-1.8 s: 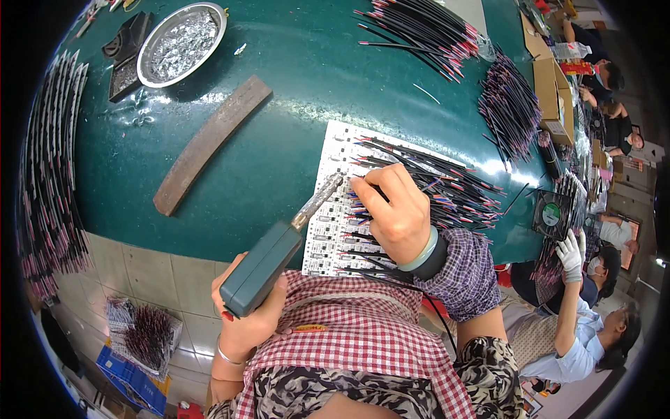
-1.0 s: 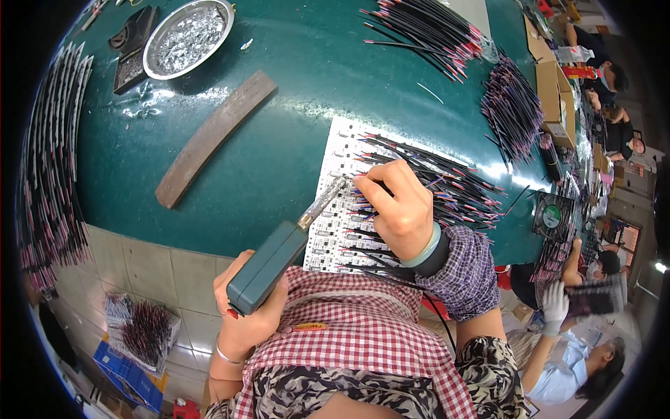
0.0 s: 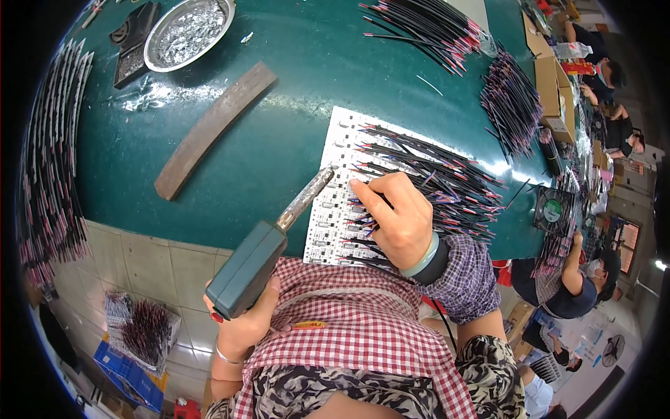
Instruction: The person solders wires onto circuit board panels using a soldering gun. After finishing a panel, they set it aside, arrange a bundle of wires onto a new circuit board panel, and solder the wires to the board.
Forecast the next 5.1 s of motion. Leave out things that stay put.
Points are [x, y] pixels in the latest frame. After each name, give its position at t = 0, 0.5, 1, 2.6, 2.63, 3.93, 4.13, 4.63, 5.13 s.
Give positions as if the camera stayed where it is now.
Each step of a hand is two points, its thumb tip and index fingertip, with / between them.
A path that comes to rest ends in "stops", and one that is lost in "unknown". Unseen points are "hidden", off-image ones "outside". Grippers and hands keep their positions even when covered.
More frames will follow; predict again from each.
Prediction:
green soldering gun: [256, 260] [271, 264] [272, 266] [255, 274] [256, 275] [271, 283] [272, 284] [244, 285] [237, 284]
bunch of purple-tipped black wires: [364, 221] [362, 219] [362, 219] [368, 241] [368, 241] [365, 238] [364, 240] [408, 221] [416, 209]
left hand: [274, 280]/[266, 269] [278, 285]/[274, 270] [280, 287]/[275, 274] [276, 294]/[269, 287] [276, 295]/[270, 287] [278, 304]/[274, 294] [278, 303]/[273, 295] [269, 305]/[262, 292] [264, 302]/[253, 286]
right hand: [378, 213]/[357, 180] [374, 213]/[357, 185] [367, 208]/[359, 190] [371, 221]/[358, 190] [371, 223]/[357, 192] [369, 226]/[357, 205] [367, 227]/[354, 204] [418, 206]/[413, 185] [411, 196]/[407, 181]

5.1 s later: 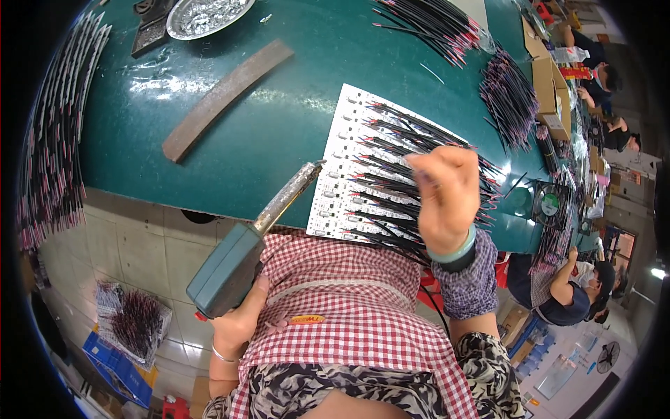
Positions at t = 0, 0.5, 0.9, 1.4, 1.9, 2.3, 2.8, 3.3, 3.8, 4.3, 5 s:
green soldering gun: [236, 259] [252, 265] [267, 270] [260, 274] [271, 275] [254, 279] [253, 283] [265, 284] [259, 288] [269, 289] [247, 292]
bunch of purple-tipped black wires: [422, 181] [362, 223] [360, 223] [360, 225] [360, 225] [361, 228] [361, 242] [359, 242] [358, 241] [361, 243] [369, 253]
left hand: [263, 279]/[252, 262] [272, 287]/[266, 277] [276, 291]/[271, 278] [271, 295]/[267, 280] [275, 292]/[271, 283] [269, 299]/[262, 283] [268, 300]/[262, 287] [274, 304]/[269, 291] [271, 306]/[265, 293] [275, 305]/[270, 293] [269, 308]/[260, 298]
right hand: [417, 170]/[413, 153] [380, 216]/[356, 190] [375, 217]/[355, 193] [372, 216]/[355, 195] [372, 216]/[354, 196] [371, 216]/[354, 197] [375, 232]/[350, 202] [371, 230]/[352, 210] [373, 229]/[352, 209] [374, 232]/[351, 211] [379, 239]/[353, 208]

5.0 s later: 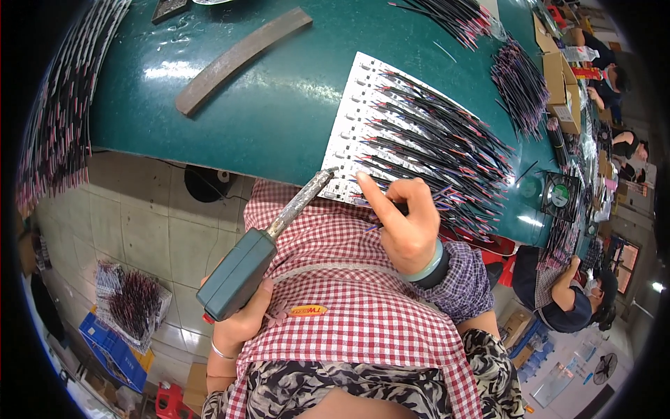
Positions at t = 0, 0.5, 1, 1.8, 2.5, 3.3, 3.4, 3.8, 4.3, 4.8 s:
green soldering gun: [246, 264] [262, 268] [267, 268] [270, 266] [269, 268] [224, 247] [224, 239] [213, 217] [204, 194] [217, 161]
bunch of purple-tipped black wires: [377, 225] [366, 229] [364, 229] [364, 226] [366, 223] hidden hidden hidden hidden hidden
left hand: [268, 283]/[259, 271] [272, 289]/[266, 274] [273, 290]/[269, 278] [275, 287]/[271, 275] [275, 289]/[270, 277] [255, 269]/[237, 240] [256, 265]/[238, 236] [252, 242]/[229, 211] [246, 224]/[238, 192] [241, 200]/[243, 174]
right hand: [387, 213]/[362, 175] [374, 220]/[358, 195] [372, 217]/[356, 194] [372, 212]/[356, 194] [375, 209]/[357, 193] [440, 176]/[426, 143] [458, 146]/[446, 112] [482, 59]/[489, 56] [394, 8]/[397, 10] [380, 10]/[386, 6]

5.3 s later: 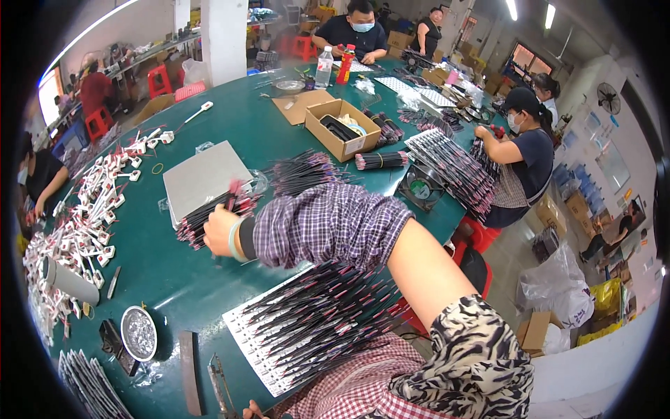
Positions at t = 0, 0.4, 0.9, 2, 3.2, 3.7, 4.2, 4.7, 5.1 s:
green soldering gun: [223, 398] outside [213, 414] [226, 382] [236, 381] [236, 383] [236, 389] [239, 384] [231, 394]
handful of red-tipped black wires: [229, 204] [234, 239] [259, 241] [269, 293] stops
left hand: [262, 394]/[237, 381] [245, 413]/[220, 406] [239, 413]/[218, 404] [243, 388]/[229, 382] [248, 390]/[240, 385] [248, 392]/[238, 384] [249, 395]/[240, 389] [250, 393]/[241, 388] [247, 396]/[237, 393]
right hand: [221, 246]/[218, 237] [233, 283]/[230, 276] [247, 270]/[245, 262] [259, 315]/[235, 310] stops

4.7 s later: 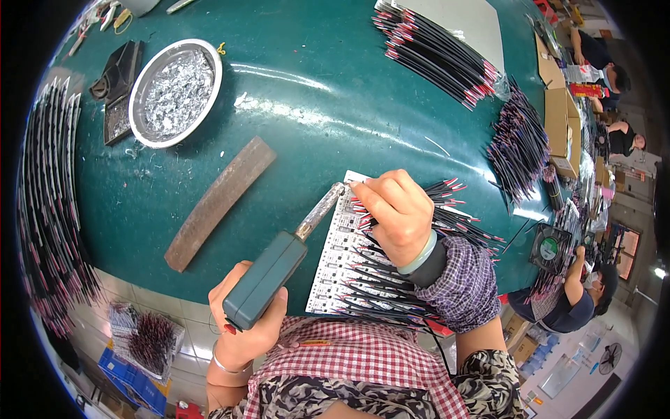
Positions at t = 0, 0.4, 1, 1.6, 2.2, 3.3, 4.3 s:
green soldering gun: [272, 270] [249, 275] [247, 277] [258, 273] [266, 273] [257, 281] [242, 286]
handful of red-tipped black wires: [424, 196] [427, 199] [424, 222] [418, 220] hidden [419, 221] [400, 246]
left hand: [278, 291]/[273, 279] [272, 294]/[260, 281] [267, 295]/[257, 283] [272, 294]/[264, 279] [274, 295]/[269, 280] [269, 302]/[265, 288] [263, 310]/[249, 286]
right hand: [376, 209]/[359, 182] [379, 208]/[361, 182] [381, 226]/[356, 191] [369, 219]/[355, 195] unknown

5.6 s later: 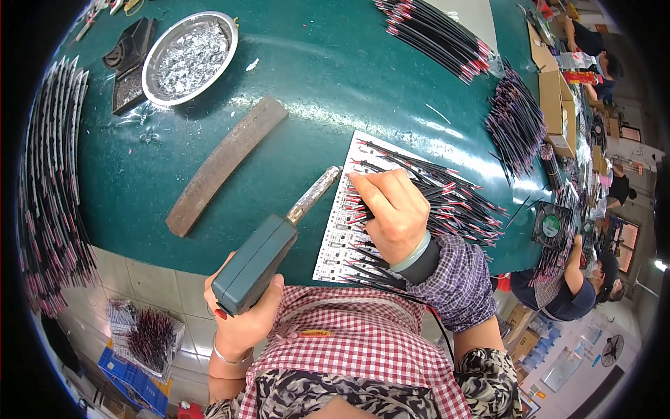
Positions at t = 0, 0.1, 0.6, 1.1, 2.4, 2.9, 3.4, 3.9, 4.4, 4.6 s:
green soldering gun: [262, 256] [264, 255] [268, 255] [268, 259] [235, 261] [232, 246] [243, 265] [260, 271] [262, 270] [258, 274]
handful of red-tipped black wires: [421, 199] [421, 199] [421, 198] [423, 198] [421, 204] [422, 228] [418, 214] stops
left hand: [275, 277]/[268, 262] [276, 278]/[269, 262] [277, 281]/[272, 263] [277, 282]/[271, 268] [263, 283]/[246, 258] [256, 272]/[242, 247] [266, 287]/[254, 269] [275, 290]/[267, 276] [273, 292]/[268, 278] [271, 295]/[265, 279]
right hand: [372, 200]/[357, 175] [374, 202]/[357, 176] [377, 203]/[356, 177] [377, 202]/[357, 180] [361, 201]/[352, 187] [377, 220]/[367, 178] [368, 214]/[351, 191] stops

